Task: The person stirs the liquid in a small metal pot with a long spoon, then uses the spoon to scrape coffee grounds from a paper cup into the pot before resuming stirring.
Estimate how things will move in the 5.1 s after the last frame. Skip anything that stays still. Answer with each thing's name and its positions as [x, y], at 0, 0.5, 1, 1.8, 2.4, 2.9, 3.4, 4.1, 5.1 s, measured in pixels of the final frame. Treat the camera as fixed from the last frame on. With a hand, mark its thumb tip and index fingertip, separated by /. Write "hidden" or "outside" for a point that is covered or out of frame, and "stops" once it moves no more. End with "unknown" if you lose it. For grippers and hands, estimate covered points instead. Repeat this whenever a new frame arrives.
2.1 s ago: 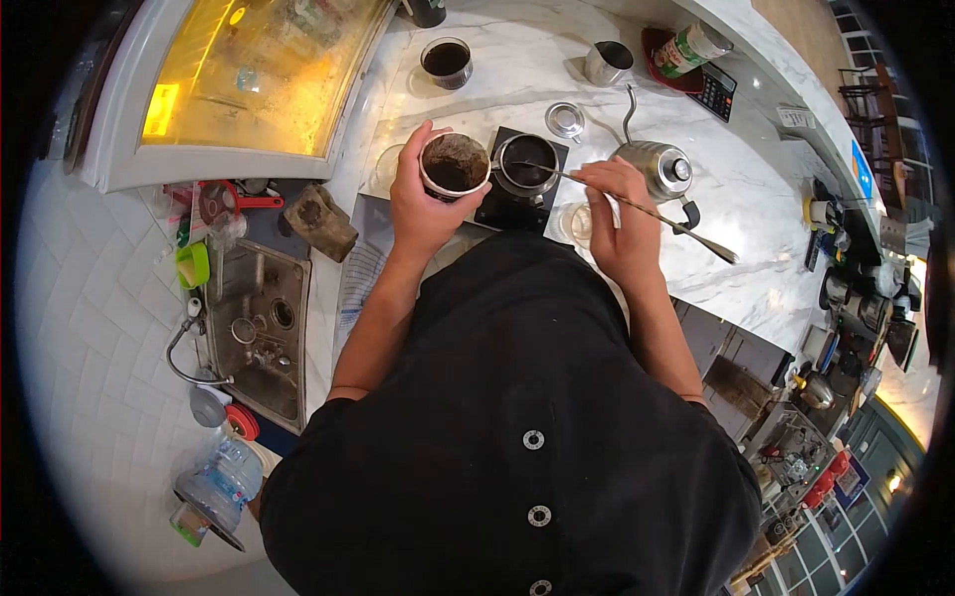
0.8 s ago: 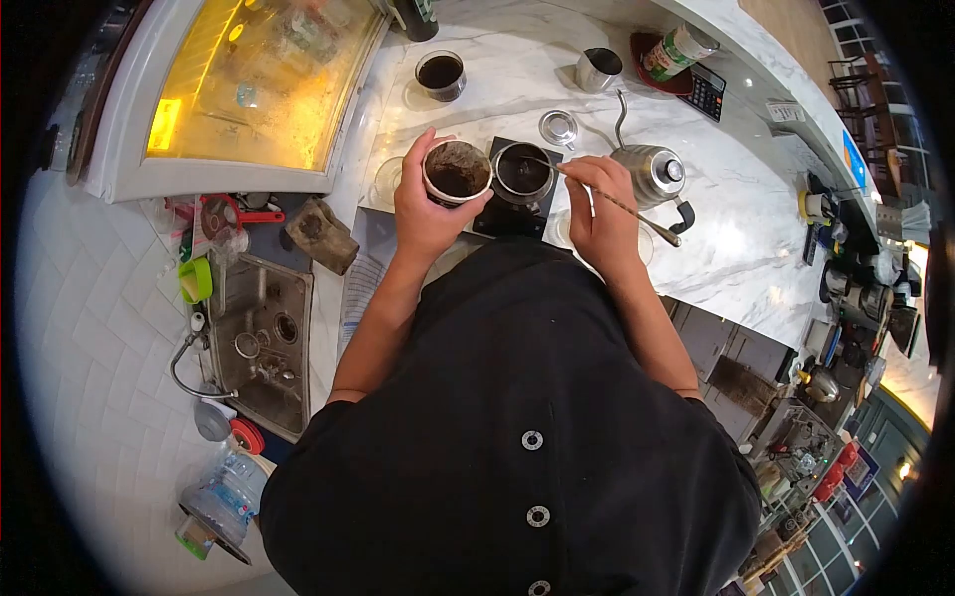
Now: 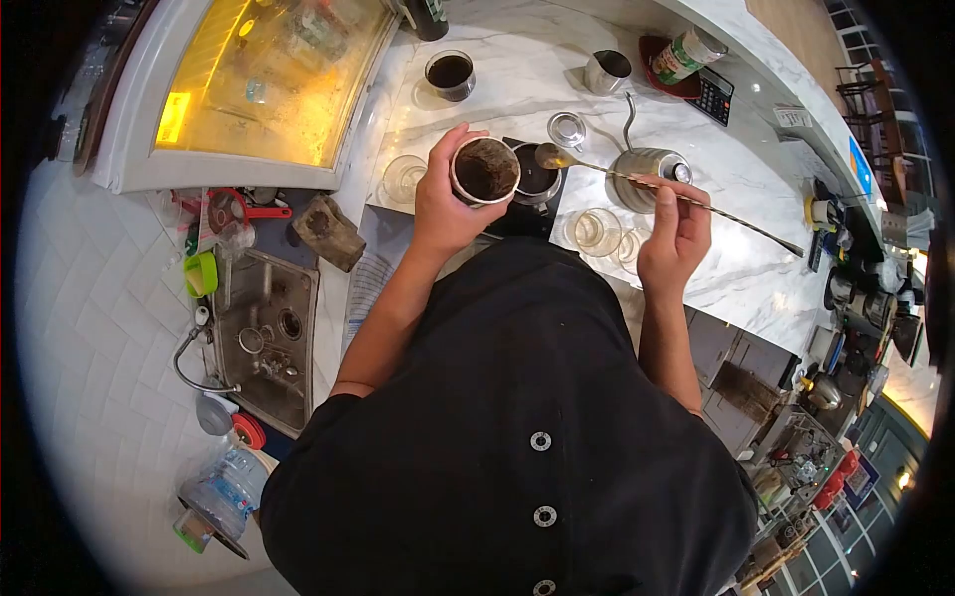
paper cup with coffee grounds: [485, 170] [493, 168] [485, 174] [491, 178] [496, 180] [497, 179] [468, 163] [451, 117] [459, 129]
long twisted metal bar spoon: [671, 191] [651, 214] [637, 214] [634, 205] [632, 193] [625, 185] [631, 170] [654, 184] [640, 187]
left hand: [508, 197]/[461, 124] [522, 193]/[455, 115] [519, 196]/[433, 125] [523, 199]/[440, 126] [527, 206]/[453, 127] [523, 205]/[456, 127] [507, 189]/[415, 114] [474, 138]/[421, 78] [466, 161]/[447, 100]
right hand: [663, 192]/[662, 180] [614, 199]/[617, 188] [574, 197]/[576, 184] [572, 196]/[566, 180] [581, 190]/[568, 176] [586, 184]/[575, 172] [639, 169]/[632, 161] [648, 183]/[642, 175] [617, 183]/[610, 171]

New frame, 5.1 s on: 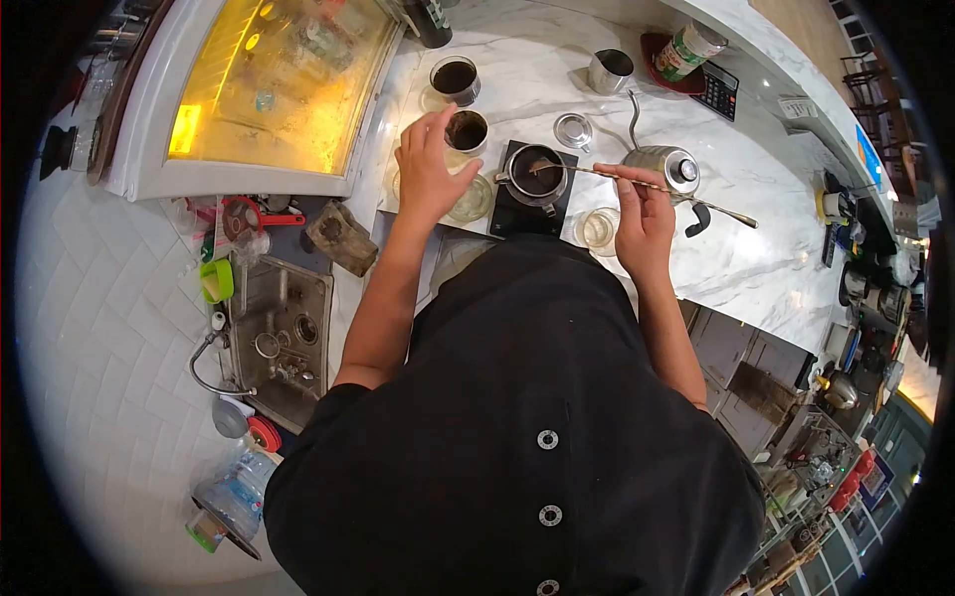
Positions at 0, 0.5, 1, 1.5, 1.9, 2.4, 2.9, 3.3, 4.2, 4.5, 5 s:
long twisted metal bar spoon: [643, 183] [628, 172] [623, 179] [623, 183] [609, 177] [609, 147] [607, 156] [610, 148] [602, 147] [610, 164] [598, 176]
left hand: [473, 165]/[450, 105] [499, 192]/[492, 173] stops
right hand: [620, 180]/[612, 168] [604, 170]/[592, 161] [593, 176]/[583, 168] [599, 178]/[596, 165] [579, 183]/[580, 168] [581, 157]/[581, 149] [577, 165]/[573, 155] [578, 153]/[577, 141] [587, 151]/[577, 136] [610, 162]/[603, 148] [583, 177]/[575, 161]

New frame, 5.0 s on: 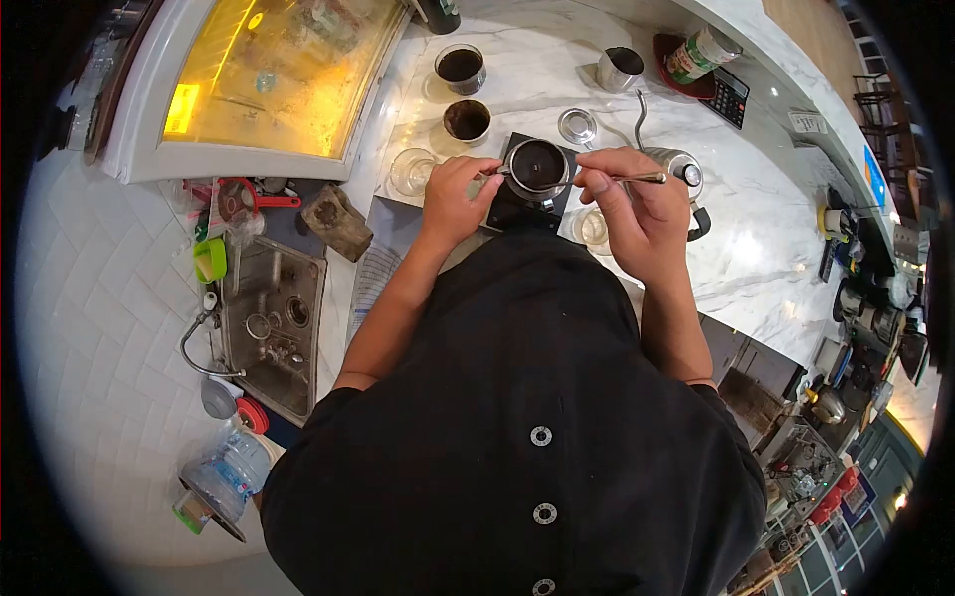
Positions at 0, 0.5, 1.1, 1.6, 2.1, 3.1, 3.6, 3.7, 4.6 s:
long twisted metal bar spoon: [601, 179] [617, 163] [586, 149] [578, 191] [595, 155] [599, 146] [566, 186] [569, 173] [598, 173]
right hand: [585, 178]/[579, 162] [631, 166]/[629, 147] [607, 147]/[608, 129] [606, 191]/[615, 173] [645, 167]/[662, 160] [672, 157]/[690, 138] [594, 191]/[615, 171] [595, 183]/[612, 161] [637, 169]/[651, 153]

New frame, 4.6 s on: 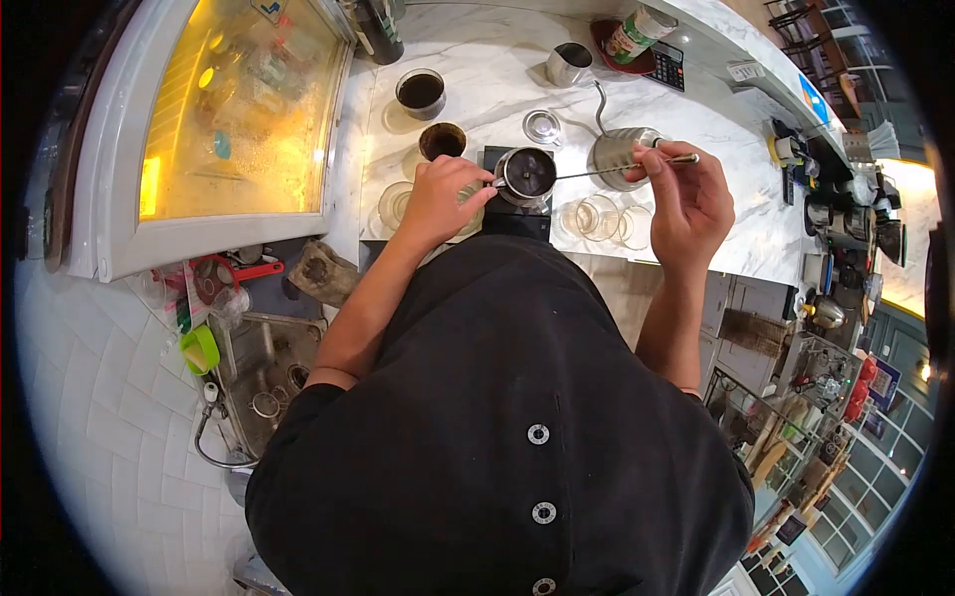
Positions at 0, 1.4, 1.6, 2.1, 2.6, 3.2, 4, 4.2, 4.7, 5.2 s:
long twisted metal bar spoon: [615, 168] [601, 147] [601, 176] [604, 173] [607, 173] [591, 178] [601, 168] [603, 179] [607, 179] [599, 150]
right hand: [648, 159]/[657, 142] [653, 145]/[663, 127] [640, 171]/[652, 157] [650, 162]/[671, 155] [657, 164]/[672, 146] [641, 184]/[639, 155] [652, 169]/[657, 156] [645, 173]/[656, 160] [655, 166]/[660, 152] [601, 148]/[597, 134]

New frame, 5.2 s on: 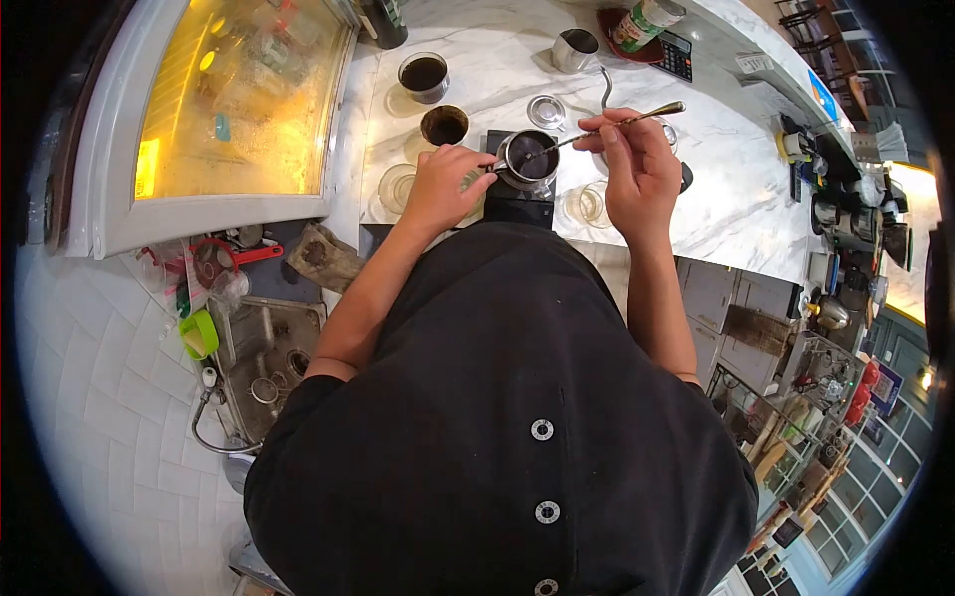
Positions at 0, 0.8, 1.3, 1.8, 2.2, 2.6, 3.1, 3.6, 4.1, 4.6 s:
long twisted metal bar spoon: [603, 130] [603, 152] [610, 139] [607, 138] [602, 162] [618, 145] [627, 146] [626, 158] [631, 134] [631, 167]
right hand: [605, 128]/[600, 114] [599, 148]/[601, 137] [625, 139]/[625, 127] [626, 139]/[623, 124] [613, 152]/[618, 138] [646, 131]/[644, 123] [658, 147]/[673, 131] [637, 142]/[639, 128] [660, 127]/[659, 110] [632, 159]/[639, 142]

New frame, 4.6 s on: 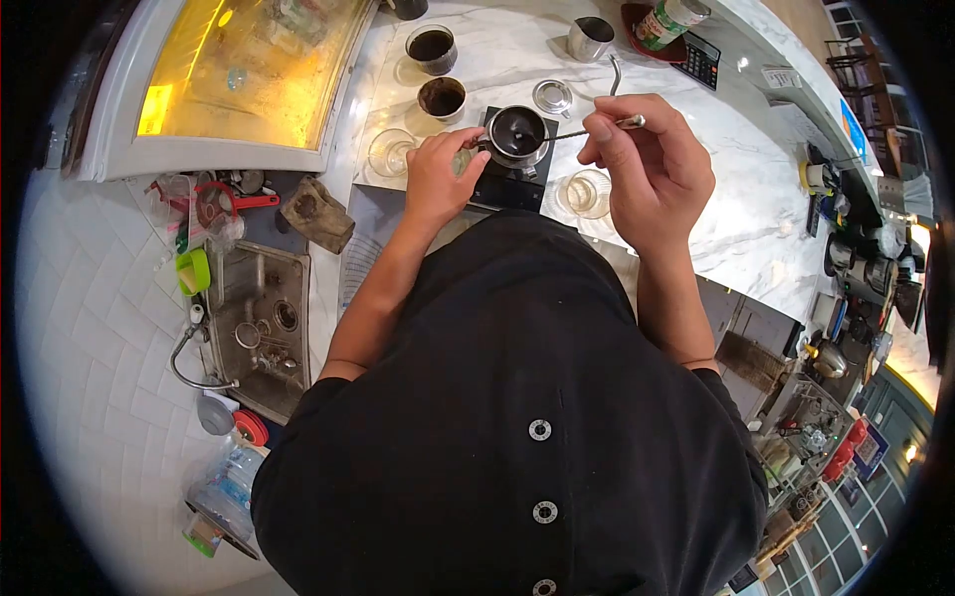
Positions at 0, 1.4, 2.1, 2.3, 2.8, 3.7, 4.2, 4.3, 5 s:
long twisted metal bar spoon: [582, 133] [578, 113] [605, 130] [588, 140] [595, 135] [594, 120] [599, 119] [597, 133] [585, 131]
right hand: [584, 125]/[591, 106] [589, 108]/[591, 92] [622, 126]/[636, 117] [581, 141]/[598, 124] [600, 126]/[597, 106] [610, 108]/[594, 82] [616, 115]/[617, 92] [596, 134]/[600, 113] [581, 127]/[570, 107]

